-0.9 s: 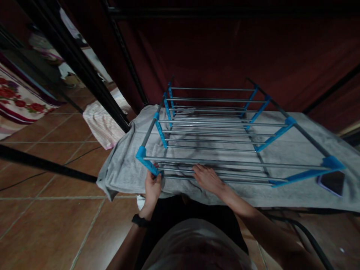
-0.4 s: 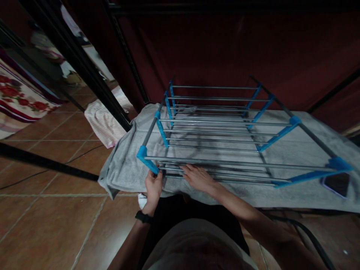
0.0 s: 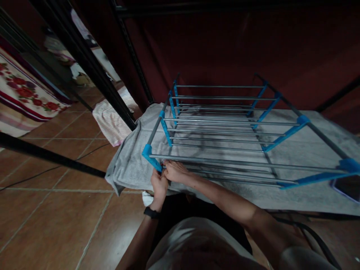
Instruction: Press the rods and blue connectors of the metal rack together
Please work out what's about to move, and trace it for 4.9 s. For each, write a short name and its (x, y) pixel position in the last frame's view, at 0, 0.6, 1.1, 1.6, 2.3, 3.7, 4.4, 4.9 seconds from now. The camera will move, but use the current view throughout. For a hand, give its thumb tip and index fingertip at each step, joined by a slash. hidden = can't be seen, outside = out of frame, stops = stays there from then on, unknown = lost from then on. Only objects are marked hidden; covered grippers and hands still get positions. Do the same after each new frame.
left hand: (166, 170)/(164, 167) (165, 172)/(164, 169) (166, 172)/(163, 168) (166, 173)/(165, 169) (166, 172)/(165, 168) (170, 173)/(163, 165) (168, 179)/(166, 174) (168, 179)/(166, 172)
right hand: (166, 170)/(163, 167) (160, 173)/(164, 167) (160, 172)/(165, 167) (161, 173)/(168, 170) (164, 173)/(167, 171) (239, 189)/(233, 180) (283, 187)/(286, 184) (255, 194)/(254, 188)

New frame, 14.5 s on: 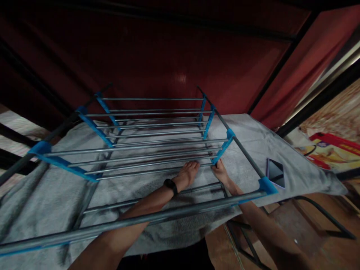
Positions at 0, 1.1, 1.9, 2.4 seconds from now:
left hand: (194, 174)/(200, 168) (209, 166)/(213, 163) stops

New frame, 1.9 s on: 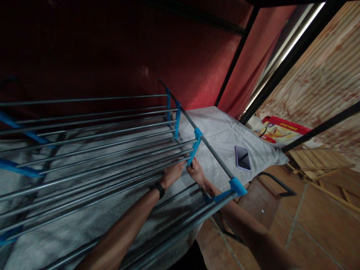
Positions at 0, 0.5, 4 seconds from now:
metal rack with blue connectors: (121, 154) (122, 155) (112, 182)
left hand: (183, 167)/(187, 162) (183, 166)/(187, 162) outside

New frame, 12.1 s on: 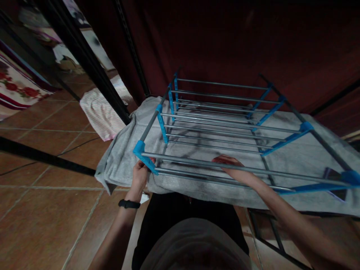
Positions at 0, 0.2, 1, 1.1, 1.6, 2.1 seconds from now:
loose gray metal rod: (214, 164) (213, 164) (210, 160) (211, 159) (216, 157) (211, 161)
left hand: (153, 161)/(151, 161) (155, 161)/(154, 161) (157, 155)/(156, 152) (156, 154)/(156, 151) (154, 150)/(152, 146) (146, 155)/(144, 151)
right hand: (220, 164)/(214, 165) (204, 165)/(203, 167) (194, 158)/(192, 159) (194, 157)/(192, 158) (199, 154)/(198, 155) (206, 162)/(201, 162)

